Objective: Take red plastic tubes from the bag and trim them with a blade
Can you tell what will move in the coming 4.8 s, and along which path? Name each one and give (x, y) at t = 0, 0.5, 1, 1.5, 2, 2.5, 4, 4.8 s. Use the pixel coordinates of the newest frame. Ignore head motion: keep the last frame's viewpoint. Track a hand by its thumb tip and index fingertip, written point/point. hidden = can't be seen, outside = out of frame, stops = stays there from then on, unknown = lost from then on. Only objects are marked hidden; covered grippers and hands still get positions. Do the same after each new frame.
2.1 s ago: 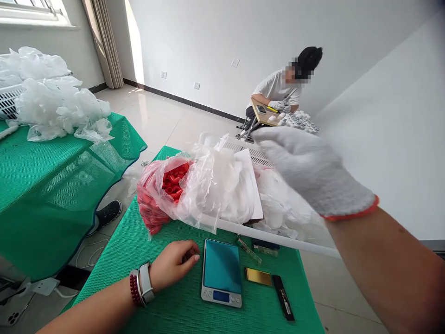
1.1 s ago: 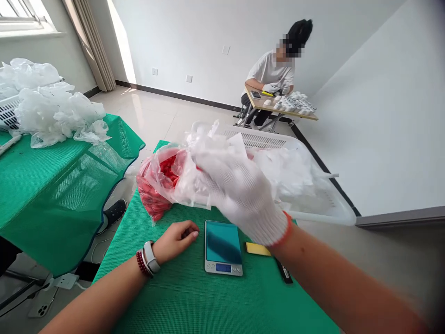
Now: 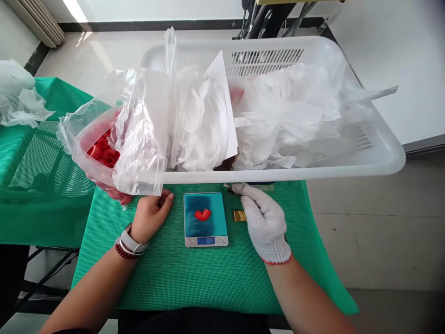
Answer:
red plastic elbow tube: (202, 215) (202, 215) (202, 215) (202, 215) (202, 215) (202, 215) (189, 222) (197, 214)
black lighter: hidden hidden hidden hidden hidden hidden (270, 217) (231, 209)
left hand: (172, 194)/(172, 199) (171, 193)/(170, 204) (176, 195)/(176, 197) (176, 196)/(175, 198) (176, 197)/(176, 198) (175, 200)/(177, 200) (186, 224)/(192, 223) (195, 215)/(200, 207)
right hand: (245, 196)/(236, 186) (237, 199)/(229, 191) (234, 203)/(225, 197) (232, 203)/(222, 198) (230, 204)/(221, 198) (231, 203)/(221, 198) (265, 222)/(265, 208) (228, 202)/(220, 210)

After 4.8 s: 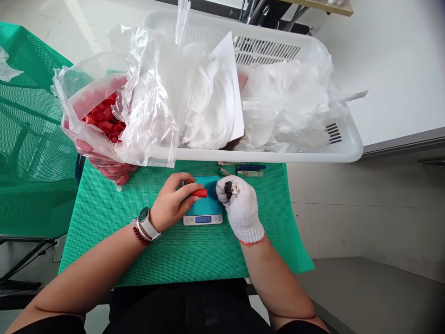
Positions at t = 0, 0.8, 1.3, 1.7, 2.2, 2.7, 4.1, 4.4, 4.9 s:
red plastic elbow tube: (199, 193) (199, 196) (201, 197) (201, 196) (201, 196) (200, 197) (200, 202) (203, 208) (192, 194)
black lighter: (229, 189) (215, 193) (216, 193) (216, 194) (217, 194) (228, 197) (221, 205) stops
left hand: (196, 194)/(202, 187) (201, 200)/(203, 190) (201, 201)/(204, 191) (201, 201)/(205, 191) (200, 201)/(203, 191) (201, 203)/(201, 195) (202, 209)/(203, 199) (204, 214)/(206, 203) (193, 195)/(196, 197)
right hand: (228, 182)/(219, 190) (221, 188)/(209, 193) (221, 188)/(210, 193) (221, 191)/(210, 194) (222, 190)/(210, 194) (229, 191)/(216, 198) (225, 201)/(212, 207) stops

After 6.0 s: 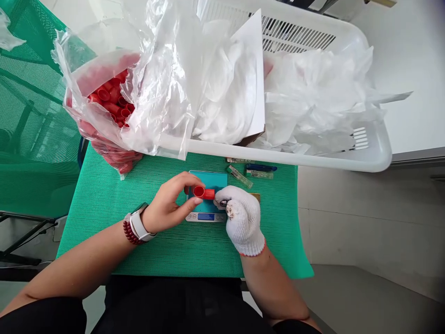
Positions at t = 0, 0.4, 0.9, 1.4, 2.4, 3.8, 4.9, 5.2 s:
red plastic elbow tube: (204, 193) (208, 199) (208, 200) (208, 201) (207, 201) (207, 202) (204, 192) (204, 188)
black lighter: (224, 203) (226, 199) (226, 197) (225, 198) (226, 202) (223, 200) (267, 191) (267, 191)
left hand: (204, 200)/(205, 191) (206, 204)/(209, 196) (206, 205)/(208, 197) (206, 206)/(207, 199) (206, 208)/(206, 201) (207, 209)/(207, 203) (204, 198)/(204, 191) (203, 192)/(206, 184)
right hand: (230, 199)/(215, 204) (234, 195)/(218, 199) (234, 194)/(218, 197) (232, 194)/(217, 198) (232, 199)/(217, 201) (229, 196)/(216, 199) (234, 197)/(227, 190) (219, 201)/(213, 193)

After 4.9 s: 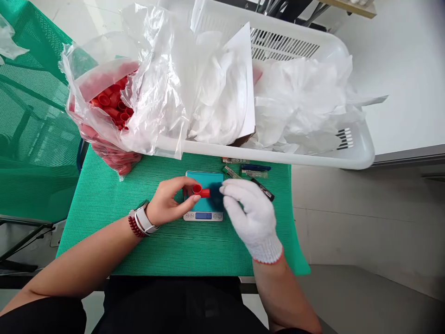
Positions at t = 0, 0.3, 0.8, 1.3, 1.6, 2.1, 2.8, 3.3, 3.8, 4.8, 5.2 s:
red plastic elbow tube: (201, 191) (201, 188) (203, 202) (206, 243) (193, 248) (195, 249) (191, 253) (192, 251) stops
left hand: (201, 196)/(200, 190) (199, 191)/(202, 184) (209, 209)/(204, 202) (213, 255)/(204, 247) (194, 247)/(190, 250) (198, 260)/(192, 251) (191, 257)/(183, 257) (190, 251)/(187, 254) (190, 256)/(188, 254) (190, 251)/(187, 252) (190, 248)/(186, 251)
right hand: (229, 196)/(223, 189) (215, 200)/(209, 192) (211, 214)/(209, 208) (212, 243)/(205, 244) (200, 262)/(196, 259) (203, 254)/(196, 250) (198, 259)/(190, 252) stops

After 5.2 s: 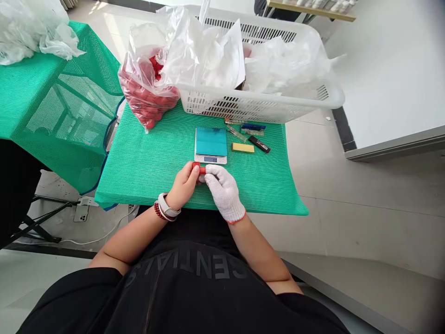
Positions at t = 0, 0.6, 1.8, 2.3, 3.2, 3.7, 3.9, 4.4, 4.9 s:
left hand: (200, 165)/(197, 176) (200, 165)/(198, 177) (200, 165)/(198, 176) (200, 165)/(199, 175) (200, 165)/(196, 180) (203, 166)/(199, 173) (206, 169)/(198, 176) (201, 164)/(196, 182) (206, 169)/(199, 164)

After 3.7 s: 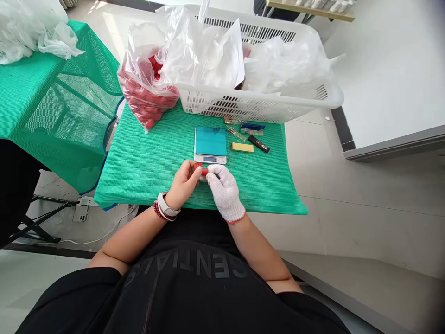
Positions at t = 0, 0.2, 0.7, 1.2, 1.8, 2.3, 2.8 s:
left hand: (203, 166)/(199, 173) (205, 169)/(197, 175) (200, 164)/(195, 181) (205, 169)/(199, 164) (200, 164)/(198, 175) (205, 168)/(204, 175) (204, 166)/(202, 175)

